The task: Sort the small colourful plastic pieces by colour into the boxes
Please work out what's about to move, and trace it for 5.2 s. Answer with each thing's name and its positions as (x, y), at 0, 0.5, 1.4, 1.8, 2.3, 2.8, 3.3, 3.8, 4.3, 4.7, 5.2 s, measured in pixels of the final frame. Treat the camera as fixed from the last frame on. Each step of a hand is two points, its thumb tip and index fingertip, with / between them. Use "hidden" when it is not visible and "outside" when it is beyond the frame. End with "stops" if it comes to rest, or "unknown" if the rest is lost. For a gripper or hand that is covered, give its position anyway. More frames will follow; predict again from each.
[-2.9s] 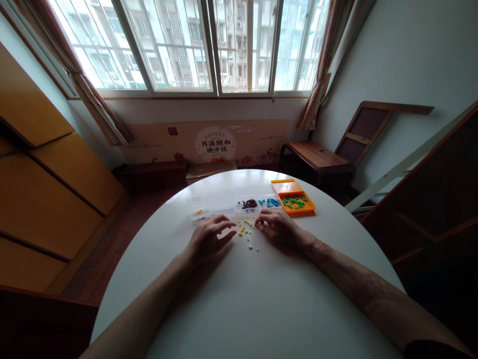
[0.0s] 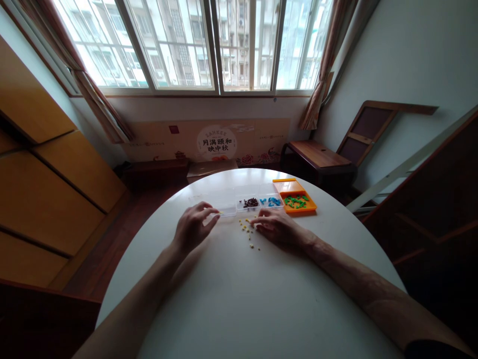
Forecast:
small pale yellow plastic piece: (247, 230) (247, 230) (232, 216) hidden hidden hidden hidden hidden hidden hidden hidden
small pale yellow plastic piece: hidden hidden hidden (254, 224) (249, 232) (246, 228) (221, 210) hidden hidden hidden hidden
small pale yellow plastic piece: hidden hidden hidden hidden hidden hidden (251, 231) (251, 232) (251, 232) (251, 233) (222, 209)
left hand: (217, 215)/(217, 215) (246, 230)/(244, 231) (232, 215)/(231, 217) (237, 221)/(237, 220) (248, 234)/(248, 234) (243, 227)/(244, 230) (219, 210)/(220, 211) (249, 235)/(249, 233) (249, 235)/(251, 235) (249, 235)/(251, 236) (221, 209)/(222, 210)
right hand: (258, 227)/(251, 226) (259, 225)/(257, 228) (259, 224)/(258, 227) (258, 226)/(256, 228) (255, 235)/(251, 236) (254, 233)/(252, 231) (254, 232)/(253, 234) (255, 233)/(251, 232) (255, 234)/(251, 234) (253, 237)/(253, 234) (255, 228)/(251, 229)

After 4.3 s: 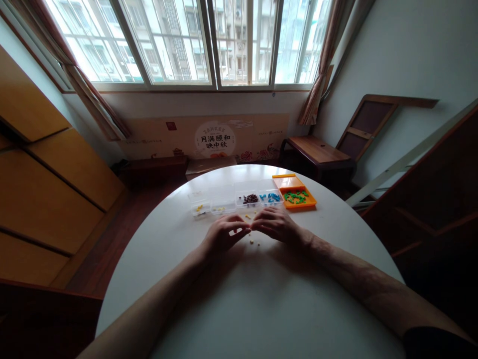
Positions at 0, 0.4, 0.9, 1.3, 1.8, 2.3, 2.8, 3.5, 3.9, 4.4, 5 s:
small pale yellow plastic piece: (251, 228) (251, 229) (222, 206) hidden hidden hidden hidden hidden hidden hidden hidden
small pale yellow plastic piece: hidden hidden hidden (249, 221) (243, 223) (223, 208) hidden hidden hidden hidden hidden
small pale yellow plastic piece: hidden hidden hidden hidden hidden hidden (254, 225) (251, 228) (251, 229) (235, 216) (220, 211)
left hand: (249, 231)/(251, 231) (249, 231)/(251, 232) (221, 206)/(221, 207) (231, 213)/(230, 212) (240, 225)/(242, 225) (222, 208)/(223, 208) (226, 212)/(227, 211) (251, 232)/(252, 233) (251, 231)/(250, 233) (235, 217)/(234, 220) (218, 211)/(219, 213)
right hand: (255, 230)/(251, 230) (253, 233)/(253, 230) (255, 224)/(251, 225) (255, 224)/(248, 224) (255, 231)/(242, 228) (259, 223)/(255, 224) (257, 228)/(256, 228) (254, 229)/(251, 229) (254, 231)/(252, 230) (255, 226)/(253, 224) (255, 222)/(255, 225)

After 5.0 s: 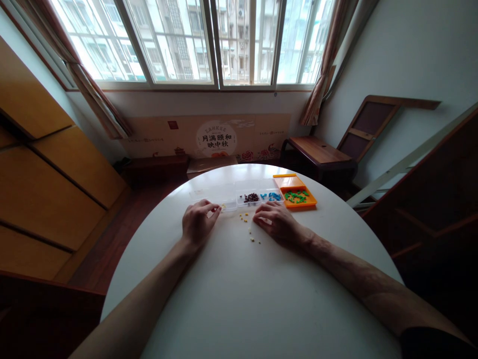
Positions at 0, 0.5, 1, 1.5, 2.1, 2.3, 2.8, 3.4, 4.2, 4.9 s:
small pale yellow plastic piece: hidden hidden hidden (256, 215) (253, 221) (250, 224) (250, 224) (221, 206) hidden hidden
small pale yellow plastic piece: hidden hidden hidden hidden hidden hidden hidden (255, 229) (251, 223) (246, 221)
left hand: (219, 208)/(219, 210) (219, 208)/(220, 210) (226, 211)/(227, 214) (234, 222)/(236, 224) (242, 225)/(243, 224) (249, 227)/(251, 225) (250, 226)/(249, 228) (220, 206)/(221, 208) (250, 228)/(253, 225) (245, 222)/(243, 223)
right hand: (255, 220)/(255, 222) (257, 219)/(255, 219) (259, 217)/(256, 218) (258, 217)/(256, 218) (256, 224)/(253, 224) (254, 225)/(253, 225) (255, 227)/(251, 226) (259, 233)/(256, 233) (256, 224)/(254, 225) (255, 231)/(254, 229)

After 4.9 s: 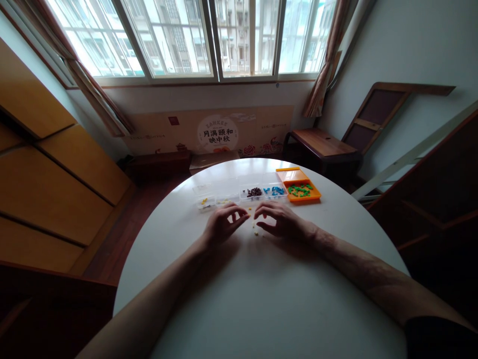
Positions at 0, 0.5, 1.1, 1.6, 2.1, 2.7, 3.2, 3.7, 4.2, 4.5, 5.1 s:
small pale yellow plastic piece: (249, 214) (226, 201) hidden hidden hidden hidden hidden hidden hidden hidden hidden
small pale yellow plastic piece: hidden hidden (254, 225) (254, 217) (253, 221) (253, 223) (242, 215) (222, 200) hidden hidden hidden
left hand: (248, 216)/(246, 217) (225, 200)/(226, 202) (232, 204)/(232, 206) (244, 219)/(243, 218) (251, 225)/(249, 226) (252, 227)/(252, 224) (241, 214)/(241, 217) (221, 200)/(221, 201) (223, 201)/(223, 204) (226, 203)/(225, 207) (230, 206)/(229, 210)
right hand: (258, 224)/(256, 222) (259, 225)/(258, 228) (258, 226)/(256, 229) (259, 219)/(256, 222) (259, 219)/(258, 221) (258, 222)/(257, 223) (269, 205)/(267, 207) (272, 211)/(275, 210) (271, 210)/(273, 211) (271, 207)/(270, 209) (271, 208)/(268, 207)

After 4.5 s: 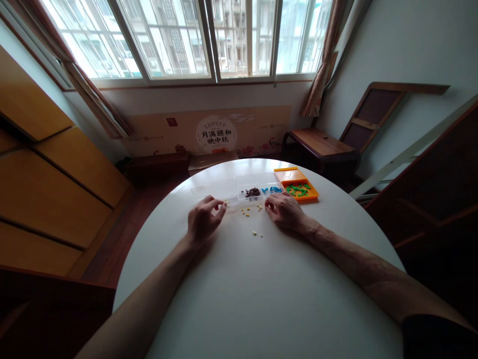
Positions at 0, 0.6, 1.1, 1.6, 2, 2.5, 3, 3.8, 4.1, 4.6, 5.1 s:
small pale yellow plastic piece: (260, 208) (260, 208) (260, 208) (260, 208) (259, 207) (256, 207) (252, 216) (254, 218) (253, 220) (233, 208) (224, 204)
left hand: (224, 204)/(223, 208) (228, 207)/(227, 211) (228, 207)/(228, 211) (228, 207)/(228, 211) (228, 208)/(228, 212) (242, 219)/(243, 217) (252, 220)/(255, 218) (252, 222)/(253, 222) (252, 222)/(252, 223) (232, 208)/(232, 210) (222, 203)/(222, 205)
right hand: (269, 207)/(268, 209) (269, 208)/(266, 207) (270, 207)/(265, 206) (266, 209)/(263, 209) (265, 208)/(261, 210) (262, 211)/(256, 211) (258, 218)/(252, 217) (256, 223)/(255, 220) (255, 222)/(255, 220) (256, 219)/(248, 212) (257, 219)/(247, 215)

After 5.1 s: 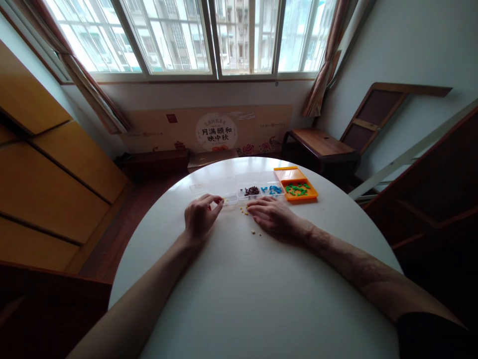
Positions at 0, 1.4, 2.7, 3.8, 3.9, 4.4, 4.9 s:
small yellow plastic piece: (242, 210) (237, 214) (211, 198) hidden hidden hidden hidden
left hand: (221, 201)/(221, 203) (235, 215)/(236, 217) (211, 198)/(211, 199) (234, 216)/(237, 214) (237, 219)/(241, 216) (241, 221)/(243, 222) (251, 220)/(254, 221)
right hand: (256, 218)/(246, 214) (256, 220)/(255, 223) (255, 234)/(251, 231) (254, 219)/(246, 215) (254, 218)/(247, 216) (255, 218)/(254, 220) (255, 218)/(253, 219)

